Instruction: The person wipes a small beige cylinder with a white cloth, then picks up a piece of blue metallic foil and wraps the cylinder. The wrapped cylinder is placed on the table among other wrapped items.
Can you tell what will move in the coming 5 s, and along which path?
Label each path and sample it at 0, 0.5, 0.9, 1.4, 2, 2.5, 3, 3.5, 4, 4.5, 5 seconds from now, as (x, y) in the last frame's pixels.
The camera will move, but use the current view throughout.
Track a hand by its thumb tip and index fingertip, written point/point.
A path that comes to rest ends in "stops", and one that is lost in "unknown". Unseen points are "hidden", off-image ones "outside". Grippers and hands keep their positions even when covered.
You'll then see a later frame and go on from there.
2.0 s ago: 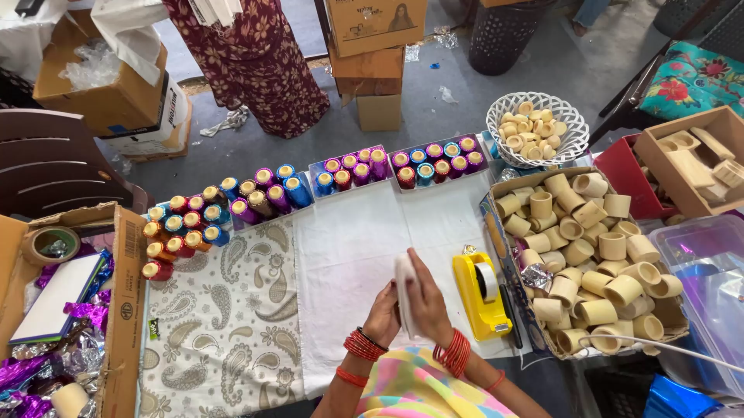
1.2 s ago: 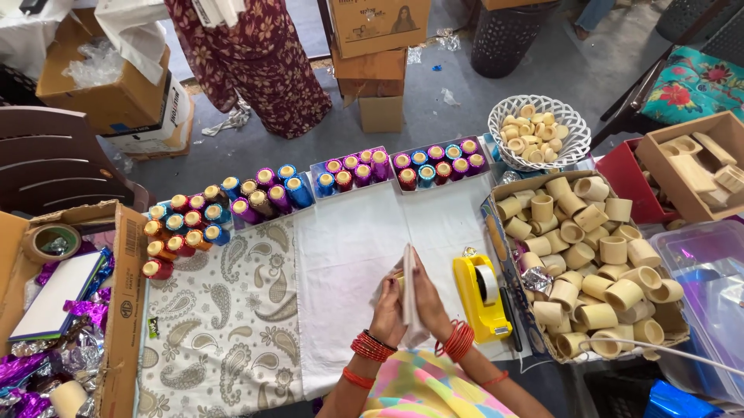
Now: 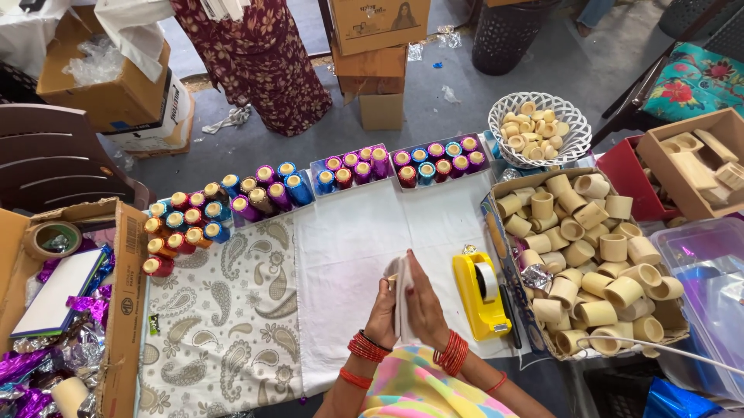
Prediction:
small beige hollow cylinder: (392, 280) (401, 287) (409, 295) (395, 286) (399, 302) (406, 283) (408, 275) (416, 275) (415, 280) stops
white cloth: (401, 295) (393, 298) (438, 277) (400, 270) (431, 291) (419, 295) (415, 300) (420, 298) (426, 295) (425, 293) (420, 300)
left hand: (397, 283)/(398, 270) (382, 272)/(398, 268) (408, 290)/(405, 269) (408, 288)/(392, 274) (390, 276)/(395, 290) (397, 279)/(394, 277) (404, 282)/(396, 264) (410, 291)/(403, 261) (415, 296)/(407, 262) (411, 292)/(404, 262) (414, 298)/(405, 263)
right hand: (410, 286)/(412, 255) (399, 298)/(405, 265) (469, 260)/(439, 244) (412, 298)/(412, 280) (408, 314)/(402, 309) (423, 295)/(423, 286) (427, 284)/(420, 281) (433, 283)/(426, 275) (431, 291)/(428, 284) (426, 293)/(424, 284) (425, 290)/(422, 282)

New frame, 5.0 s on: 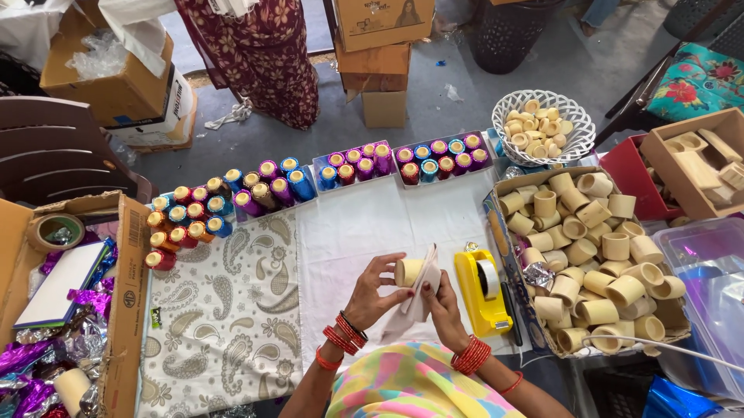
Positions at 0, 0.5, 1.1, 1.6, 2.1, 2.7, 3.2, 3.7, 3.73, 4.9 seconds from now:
small beige hollow cylinder: (409, 273) (410, 272) (407, 274) (403, 279) (404, 274) (383, 273) (385, 275) (404, 275) (405, 276) (405, 287)
white cloth: (420, 294) (421, 292) (422, 288) (419, 288) (420, 284) (421, 270) (443, 272) (407, 252) (403, 250) (432, 267)
left hand: (413, 291)/(404, 256) (408, 284)/(404, 257) (398, 268)/(395, 265) (394, 269)/(398, 266) (398, 273)/(394, 266) (368, 259)/(379, 265) (360, 263)/(381, 264) (403, 293)/(394, 266) (405, 294)/(395, 267) (390, 277)/(396, 284)
right hand: (425, 283)/(422, 276) (424, 286)/(425, 274) (417, 295)/(425, 276) (414, 298)/(422, 277) (414, 292)/(421, 276) (426, 283)/(423, 275) (467, 275)/(467, 256) (422, 289)/(423, 271) (423, 288)/(422, 269) (419, 305)/(416, 298)

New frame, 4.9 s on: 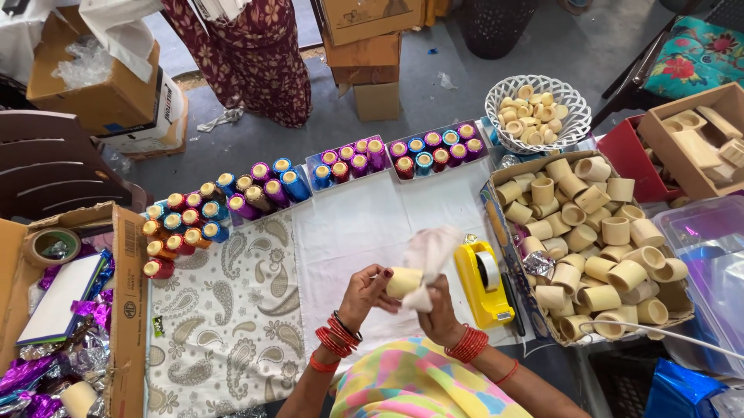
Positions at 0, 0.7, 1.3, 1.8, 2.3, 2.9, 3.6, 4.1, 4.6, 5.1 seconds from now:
small beige hollow cylinder: (403, 282) (404, 277) (400, 280) (397, 304) (395, 287) (383, 267) (398, 272) (408, 276) (407, 276) (386, 270)
white cloth: (429, 261) (423, 292) (417, 287) (410, 292) (424, 308) (413, 261) (400, 274) (425, 287) (420, 285) (408, 272)
left hand: (388, 273)/(394, 279) (407, 285)/(397, 261) (402, 293)/(401, 267) (389, 283)/(399, 294) (401, 304)/(396, 269) (391, 280)/(377, 261) (397, 280)/(395, 260) (401, 281)/(401, 261) (408, 284)/(410, 265) (392, 276)/(395, 267)
right hand: (417, 300)/(414, 293) (421, 289)/(419, 276) (414, 298)/(416, 284) (421, 300)/(414, 290) (426, 299)/(416, 285) (417, 303)/(407, 279) (394, 294)/(390, 261) (427, 255)/(402, 252) (424, 261)/(407, 244) (394, 293)/(403, 255)

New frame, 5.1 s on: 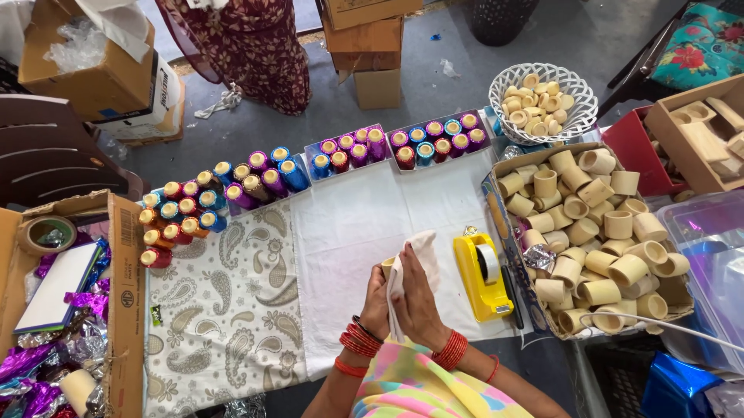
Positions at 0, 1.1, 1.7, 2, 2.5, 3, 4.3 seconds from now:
small beige hollow cylinder: (387, 266) hidden (401, 267) (416, 277) (416, 279) (418, 280) (400, 261)
white cloth: (409, 269) (395, 285) (420, 289) (429, 261) (423, 259) (415, 258) (420, 269)
left hand: (393, 272)/(396, 263) (380, 264)/(387, 257) (387, 267)/(400, 257) (427, 288)/(412, 261) (431, 294)/(417, 262) (428, 295)/(416, 263) (411, 272)/(391, 245)
right hand: (395, 291)/(405, 253) (398, 283)/(409, 246) (436, 251)/(413, 246) (441, 259)/(422, 249) (443, 255)/(422, 248) (440, 254)/(423, 252) (431, 256)/(414, 244)

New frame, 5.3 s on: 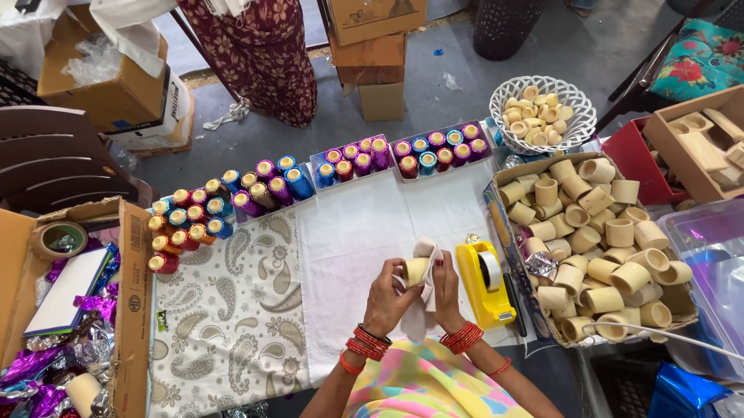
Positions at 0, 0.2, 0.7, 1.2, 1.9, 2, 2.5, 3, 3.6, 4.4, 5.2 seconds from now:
small beige hollow cylinder: (414, 272) (409, 277) (412, 278) (406, 276) (391, 278) (392, 281) (370, 269) (392, 257) (397, 266) (388, 258) (384, 239)
white cloth: (423, 291) (425, 281) (430, 306) (417, 285) (405, 299) (416, 308) (384, 289) (408, 273) (439, 297) (422, 261) (425, 241)
left hand: (423, 287)/(405, 261) (421, 290)/(405, 268) (413, 297)/(417, 267) (409, 281)/(401, 269) (398, 283)/(387, 263) (395, 296)/(391, 269) (376, 276)/(367, 255) (399, 267)/(385, 248) (393, 271)/(392, 245) (397, 250)/(391, 244) (397, 236)/(382, 226)
right hand: (435, 266)/(428, 257) (434, 270)/(427, 256) (430, 273)/(425, 256) (425, 272)/(419, 263) (392, 288)/(400, 267) (407, 274)/(396, 260) (394, 273)/(393, 260) (402, 270)/(404, 249) (439, 254)/(424, 249) (434, 242)/(405, 232) (445, 231)/(445, 224)

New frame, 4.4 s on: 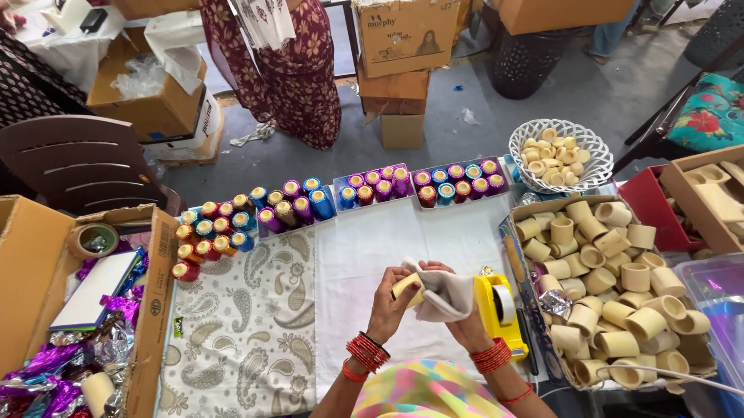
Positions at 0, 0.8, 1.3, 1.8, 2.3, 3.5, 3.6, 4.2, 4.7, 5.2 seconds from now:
small beige hollow cylinder: (408, 290) (406, 270) (420, 282) (423, 281) (422, 292) (427, 285) (424, 282) (423, 288) (421, 290) (420, 295)
white cloth: (443, 296) (445, 276) (436, 270) (441, 278) (455, 280) (435, 307) (429, 312) (442, 293) (444, 287) (445, 281)
left hand: (417, 283)/(411, 276) (419, 269)/(404, 257) (435, 294)/(419, 267) (423, 280)/(419, 270) (414, 271)/(419, 292) (427, 292)/(418, 262) (423, 289)/(417, 265) (418, 285)/(415, 277) (414, 284)/(411, 279) (415, 284)/(410, 290)
right hand: (456, 278)/(427, 265) (466, 268)/(466, 260) (439, 292)/(434, 274) (433, 294)/(447, 280) (434, 306)/(444, 307) (434, 296)/(452, 281) (435, 287)/(449, 271) (425, 311)/(451, 288) (422, 312)/(448, 292) (423, 311)/(439, 302)

